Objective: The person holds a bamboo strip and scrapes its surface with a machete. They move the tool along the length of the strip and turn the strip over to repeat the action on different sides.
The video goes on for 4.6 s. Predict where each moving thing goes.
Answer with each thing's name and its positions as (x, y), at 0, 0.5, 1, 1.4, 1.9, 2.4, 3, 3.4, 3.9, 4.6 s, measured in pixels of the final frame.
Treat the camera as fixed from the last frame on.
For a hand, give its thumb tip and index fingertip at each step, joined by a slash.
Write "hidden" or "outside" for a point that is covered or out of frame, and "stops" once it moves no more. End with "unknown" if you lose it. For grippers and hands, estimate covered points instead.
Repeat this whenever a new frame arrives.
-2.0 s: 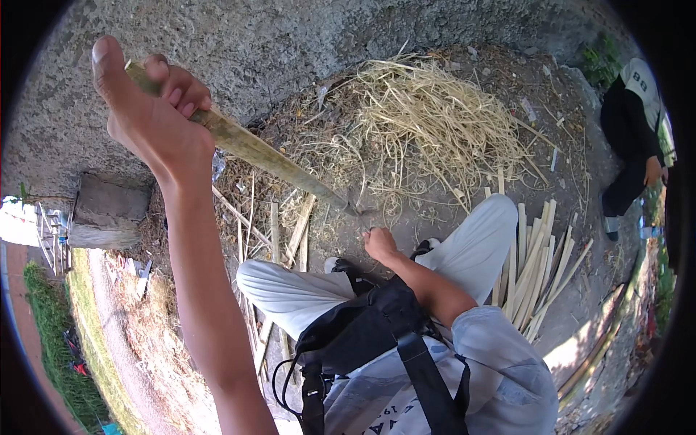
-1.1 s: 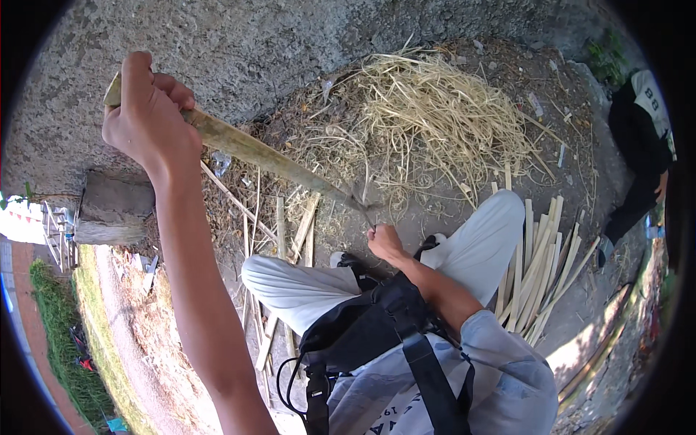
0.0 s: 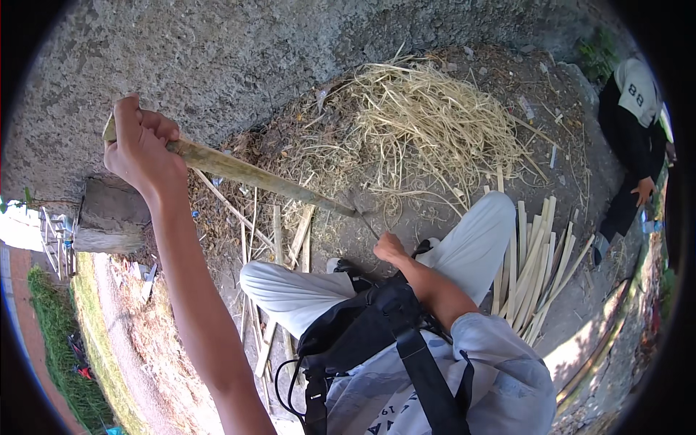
long bamboo strip: (245, 174) (250, 192) (268, 207) (291, 208) (308, 231) (306, 224) (273, 223) (248, 210) (258, 212) (276, 249)
machete: (370, 227) (387, 196) (431, 176) (448, 154) (444, 155) (432, 164) (474, 171) (491, 215) (489, 222) (372, 194)
left hand: (131, 91)/(139, 114) (141, 91)/(156, 116) (195, 51)/(214, 97) (315, 44)/(269, 104) (373, 78)/(313, 110) (351, 88)/(307, 115) (255, 82)/(233, 124) (190, 89)/(177, 115) (207, 86)/(189, 116) (254, 129)/(209, 150)
right hand: (379, 242)/(384, 243) (388, 221)/(391, 225) (433, 233)/(430, 239) (441, 241)/(433, 246) (439, 255)/(432, 256) (434, 251)/(426, 252) (460, 227)/(453, 229) (478, 234)/(478, 240) (476, 240)/(477, 245) (365, 235)/(375, 227)

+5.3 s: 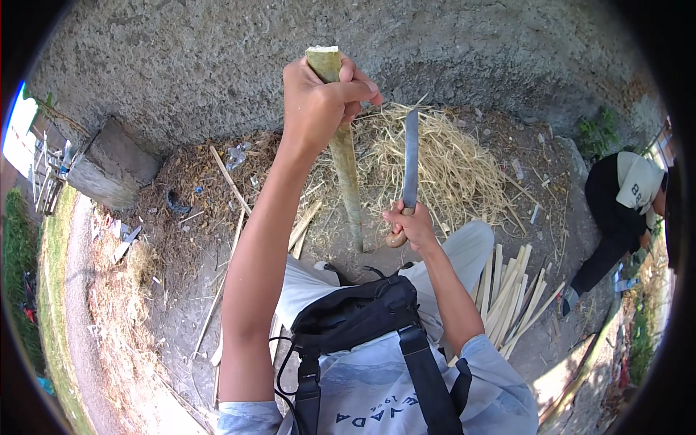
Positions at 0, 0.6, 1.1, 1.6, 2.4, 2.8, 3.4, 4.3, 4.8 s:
long bamboo strip: (344, 159) (316, 145) (329, 139) (321, 147) (226, 210) (257, 201) (330, 137) (332, 147) (322, 151)
machete: (410, 176) (411, 234) (408, 236) (398, 246) (408, 207) (425, 210) (412, 231) stops
left hand: (365, 84)/(346, 82) (304, 39)/(287, 56) (313, 44)/(307, 57) (285, 51)/(266, 52) (64, 237)/(65, 224) (113, 193)/(106, 202) (290, 36)/(284, 49) (322, 53)/(302, 56) (291, 44)/(281, 58)
right hand: (385, 210)/(399, 208) (398, 254)/(405, 255) (394, 254)/(405, 254) (391, 256)/(399, 259) (421, 210)/(420, 208) (430, 189)/(430, 189) (414, 237)/(419, 241) (411, 240)/(412, 243) (407, 240)/(411, 244)

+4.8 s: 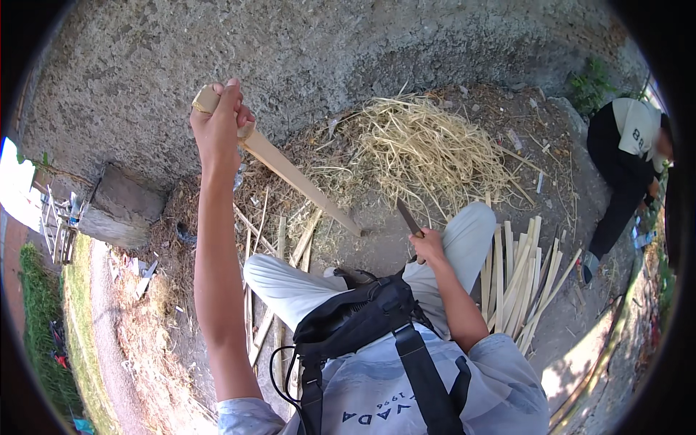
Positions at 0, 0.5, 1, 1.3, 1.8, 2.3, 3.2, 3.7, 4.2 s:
long bamboo strip: (286, 170) (287, 174) (291, 163) (305, 154) (306, 158) (309, 156) (293, 157) (303, 159) (296, 160)
machete: (412, 225) (417, 207) (400, 222) (349, 176) (330, 168) (322, 157) (304, 153) (317, 164) (320, 168)
left hand: (233, 78)/(228, 94) (251, 89)/(233, 109) (258, 66)/(251, 90) (277, 50)/(276, 72) (268, 50)/(271, 72) (271, 46)/(275, 70) (251, 55)/(259, 81) (258, 51)/(264, 76) (248, 62)/(258, 86)
right hand: (408, 234)/(413, 236) (414, 225)/(417, 227) (407, 231)/(409, 230) (372, 191)/(371, 210) (342, 179)/(335, 195) (333, 171)/(327, 185) (317, 163)/(316, 183) (329, 174)/(327, 187) (331, 179)/(331, 194)

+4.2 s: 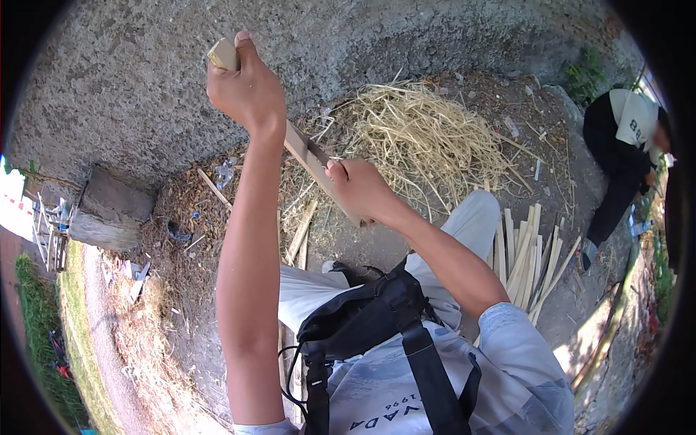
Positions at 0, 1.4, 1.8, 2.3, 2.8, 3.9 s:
long bamboo strip: (298, 147) (295, 143) (289, 129) (298, 126) (301, 132) (311, 136)
machete: (321, 156) (348, 202) (343, 196) (351, 161) (316, 129) (325, 137)
left hand: (244, 38)/(254, 64) (242, 31)/(251, 56) (242, 36)/(252, 58) (254, 24)/(251, 50) (222, 45)/(249, 56) (225, 39)/(263, 54)
right hand: (334, 167)/(334, 183) (353, 209)/(359, 223) (359, 214)/(356, 221) (370, 178)/(375, 198) (329, 140)/(318, 158) (343, 157)/(331, 173)

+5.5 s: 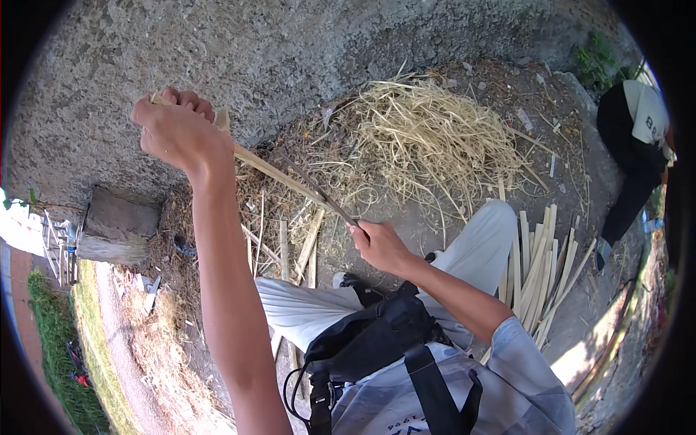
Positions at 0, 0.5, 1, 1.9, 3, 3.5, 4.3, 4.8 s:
long bamboo strip: (266, 169) (270, 172) (262, 201) (260, 208) (270, 187) (265, 187) (255, 201) (269, 193)
machete: (334, 206) (335, 216) (345, 234) (368, 241) (374, 238) (371, 237) (357, 241) (385, 247)
left hand: (143, 100)/(176, 95) (135, 107)/(166, 107) (108, 160)/(134, 156) (108, 171)/(129, 173) (117, 134)/(140, 134) (120, 130)/(145, 128) (108, 158)/(130, 158) (121, 136)/(144, 138)
right hand: (354, 227)/(358, 232) (357, 236)/(357, 245) (358, 245)/(361, 255) (375, 252)/(380, 262) (379, 251)/(383, 262) (376, 250)/(381, 259) (369, 254)/(373, 265) (383, 254)/(389, 265)

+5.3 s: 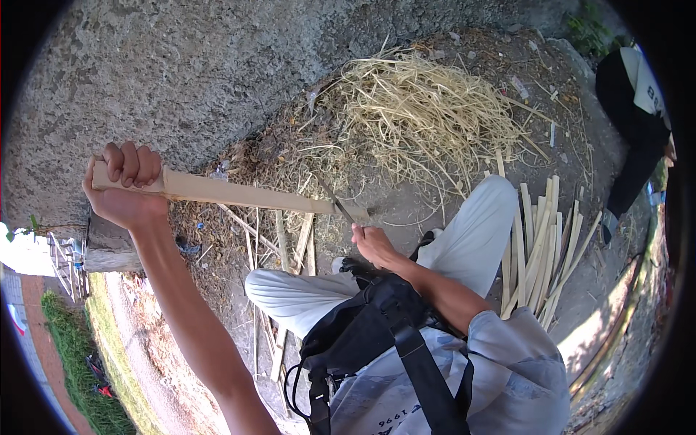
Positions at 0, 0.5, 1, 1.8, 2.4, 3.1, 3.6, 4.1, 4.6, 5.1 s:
long bamboo strip: (239, 195) (233, 201) (228, 195) (242, 189) (234, 200) (235, 208) (236, 204) (244, 193) (235, 205) (237, 201)
machete: (341, 209) (306, 211) (284, 201) (338, 208) (292, 195) (311, 216) (343, 219) (356, 217) (347, 218) (336, 225)
left hand: (95, 157)/(114, 175) (96, 172)/(109, 187) (97, 161)/(112, 174) (96, 146)/(116, 164) (96, 167)/(110, 190) (89, 188)/(105, 204) (93, 179)/(107, 199) (102, 159)/(113, 180) (93, 182)/(107, 199) (91, 173)/(105, 189)
right hand: (353, 223)/(357, 238) (320, 221)/(332, 235) (307, 214)/(324, 230) (345, 214)/(352, 228) (318, 213)/(328, 233) (329, 226)/(336, 239) (353, 226)/(360, 241) (360, 226)/(368, 236) (354, 229)/(361, 240) (348, 235)/(353, 241)

